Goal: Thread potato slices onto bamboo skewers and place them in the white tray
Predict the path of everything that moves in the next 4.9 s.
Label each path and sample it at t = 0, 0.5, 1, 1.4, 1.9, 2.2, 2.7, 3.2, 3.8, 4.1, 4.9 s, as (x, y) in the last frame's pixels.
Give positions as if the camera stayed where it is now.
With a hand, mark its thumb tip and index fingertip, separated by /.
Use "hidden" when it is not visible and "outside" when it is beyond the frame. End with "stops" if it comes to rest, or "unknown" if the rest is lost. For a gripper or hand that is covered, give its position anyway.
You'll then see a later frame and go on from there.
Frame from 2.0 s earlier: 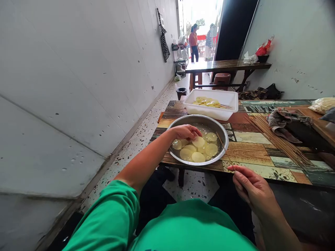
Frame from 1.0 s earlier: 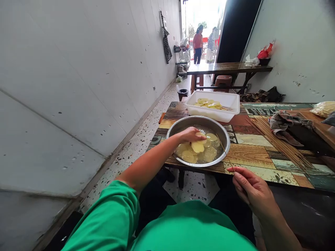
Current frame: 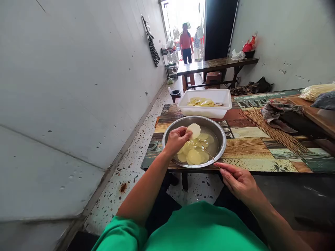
large potato slice: (193, 131) (195, 132) (201, 136) (203, 133) (201, 135) (199, 135) (200, 137) (204, 139) (203, 140) (203, 142) (204, 143)
left hand: (194, 133)/(192, 134) (193, 134)/(191, 138) (198, 138)/(196, 142) (199, 135)/(200, 137) (200, 135)/(198, 136) (198, 135)/(197, 136) (199, 136)/(196, 136) (204, 138)/(202, 140) (203, 137)/(198, 140) stops
right hand: (219, 170)/(212, 165) (220, 169)/(213, 165) (221, 165)/(212, 165) (223, 170)/(216, 161) (227, 169)/(218, 171) (225, 173)/(218, 165) (226, 171)/(219, 173) (221, 169)/(217, 162) (224, 172)/(217, 165) (224, 170)/(219, 167) (225, 171)/(219, 173)

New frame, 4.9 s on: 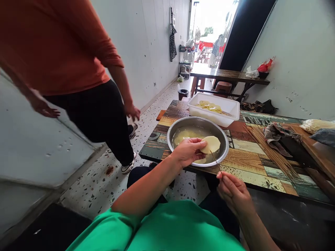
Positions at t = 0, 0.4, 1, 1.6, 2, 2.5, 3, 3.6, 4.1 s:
bamboo skewer: (217, 163) (218, 162) (218, 164) (219, 164) (220, 161) (212, 155) (224, 149) (212, 157) (206, 157)
large potato slice: (210, 144) (211, 143) (214, 145) (215, 146) (215, 145) (205, 134) (226, 148) (219, 167) (215, 170)
left hand: (211, 142)/(206, 143) (211, 142)/(209, 142) (212, 144)/(213, 147) (212, 146)/(210, 155) (212, 145)/(211, 151) (204, 134)/(202, 136) (212, 142)/(211, 148) (195, 136)/(190, 134) (196, 129)/(192, 129)
right hand: (223, 175)/(216, 176) (221, 175)/(216, 175) (221, 176)/(217, 171) (222, 172)/(217, 175) (225, 168)/(220, 173) (221, 173)/(213, 173) (228, 159)/(221, 161) (223, 176)/(217, 182) (220, 179)/(214, 186)

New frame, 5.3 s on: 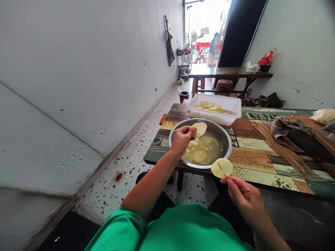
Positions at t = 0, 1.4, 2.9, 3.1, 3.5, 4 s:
bamboo skewer: (211, 153) (213, 154) (213, 156) (217, 153) (217, 152) (218, 146)
large potato slice: (222, 168) (221, 169) (222, 169) (223, 160) (222, 159) (223, 154)
round potato slice: (199, 129) (202, 130) (203, 132) (214, 142) (215, 141) (217, 139)
left hand: (199, 127)/(196, 129) (202, 130)/(203, 130) (205, 136)/(206, 140) (211, 141)/(212, 146) (213, 141)/(210, 148) (215, 139)/(213, 146)
right hand: (226, 180)/(220, 183) (228, 179)/(224, 186) (226, 180)/(219, 182) (227, 174)/(221, 176) (226, 172)/(221, 175) (225, 166)/(219, 167)

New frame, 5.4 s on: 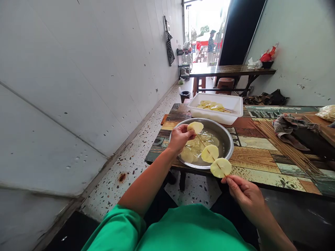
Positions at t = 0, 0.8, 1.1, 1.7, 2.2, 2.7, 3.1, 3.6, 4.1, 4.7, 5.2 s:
bamboo skewer: (210, 155) (212, 153) (212, 153) (213, 155) (217, 154) (216, 155) (218, 153) (219, 151) (221, 153) (218, 155) (219, 158)
large potato slice: (221, 167) (220, 165) (221, 164) (221, 167) (228, 168) (228, 171) (230, 167) (230, 167) (232, 170) (230, 174) (231, 176)
round potato slice: (210, 153) (210, 150) (210, 150) (211, 151) (217, 153) (216, 154) (219, 155) (219, 153) (221, 154) (218, 155) (218, 158)
oval potato slice: (195, 128) (196, 128) (196, 126) (200, 127) (202, 129) (201, 127) (203, 129) (203, 127) (204, 129) (205, 132) (205, 134)
left hand: (198, 130)/(193, 129) (200, 131)/(196, 131) (196, 127)/(192, 128) (198, 128)/(197, 130) (198, 129)/(196, 130) (200, 127)/(198, 129) (201, 130)/(198, 129) (204, 129)/(202, 130) (204, 131)/(204, 133) stops
right hand: (226, 180)/(221, 183) (224, 176)/(220, 181) (227, 174)/(221, 180) (228, 177)/(223, 187) (233, 180)/(227, 179) (232, 186)/(226, 179) (234, 179)/(228, 177) (237, 178)/(230, 182) (238, 179)/(228, 182) (239, 184)/(233, 193) (240, 190)/(230, 191)

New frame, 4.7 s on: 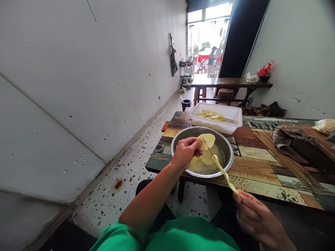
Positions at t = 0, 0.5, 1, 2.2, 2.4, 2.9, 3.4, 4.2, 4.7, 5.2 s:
bamboo skewer: (219, 165) (219, 167) (221, 169) (217, 167) (218, 167) (261, 151) (254, 155) (245, 159) (237, 159) (239, 160)
large potato slice: (231, 184) (232, 186) (235, 190) (227, 181) (229, 181) (268, 166) (261, 169) (252, 172) (245, 172) (247, 174)
round potato slice: (218, 164) (219, 168) (221, 169) (215, 163) (216, 163) (259, 147) (252, 150) (244, 154) (236, 155) (238, 156)
oval potato slice: (207, 141) (207, 142) (209, 143) (211, 149) (210, 150) (253, 133) (246, 137) (238, 142) (230, 142) (231, 143)
left hand: (205, 141)/(204, 144) (203, 141)/(205, 143) (203, 144)/(207, 145) (209, 147)/(207, 151) (209, 144)/(206, 153) (201, 141)/(201, 144) (214, 155)/(212, 152) (191, 133)/(195, 128) (187, 154)/(188, 150) (196, 170)/(200, 165)
right hand: (240, 195)/(234, 204) (240, 201)/(230, 201) (249, 206)/(240, 205) (233, 196)/(227, 190) (235, 196)/(232, 190) (266, 180)/(259, 179) unknown

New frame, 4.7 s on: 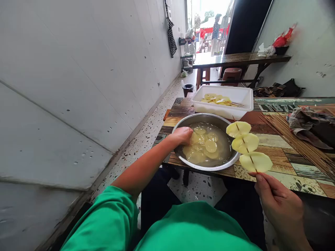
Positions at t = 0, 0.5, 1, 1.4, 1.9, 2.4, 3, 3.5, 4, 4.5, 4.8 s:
bamboo skewer: (247, 148) (249, 150) (226, 155) (221, 158) (221, 157) (220, 155) (218, 154) (221, 155) (223, 153) (223, 152) (222, 151)
large potato slice: (255, 162) (258, 165) (240, 172) (234, 174) (233, 173) (233, 171) (230, 171) (233, 170) (236, 171) (235, 170) (231, 168)
round potato slice: (245, 144) (247, 145) (225, 154) (220, 157) (220, 156) (220, 154) (218, 153) (222, 155) (223, 153) (223, 152) (221, 150)
oval potato slice: (238, 129) (240, 131) (215, 141) (211, 144) (211, 143) (210, 141) (209, 140) (212, 143) (214, 140) (214, 138) (214, 136)
small potato slice: hidden hidden (202, 129) (202, 129) (203, 129) (203, 128) (202, 127) (205, 128) (207, 126) (210, 126) (211, 123)
left hand: (189, 143)/(191, 139) (200, 161)/(203, 155) (203, 127)/(199, 128) (204, 127)/(199, 128) (204, 130)/(201, 131) (203, 125)/(200, 126) (203, 125)/(199, 127) (205, 128)/(203, 130) (207, 127)/(208, 128) (207, 128)/(210, 129) (207, 126)/(210, 127)
right hand: (258, 176)/(252, 172) (258, 179)/(252, 174) (246, 189)/(239, 185) (241, 191)/(233, 189) (238, 190)/(231, 187) (238, 188)/(232, 185) (236, 185)/(227, 183) (239, 183)/(231, 180) (240, 186)/(233, 183) (239, 185)/(231, 183) (233, 183)/(226, 181)

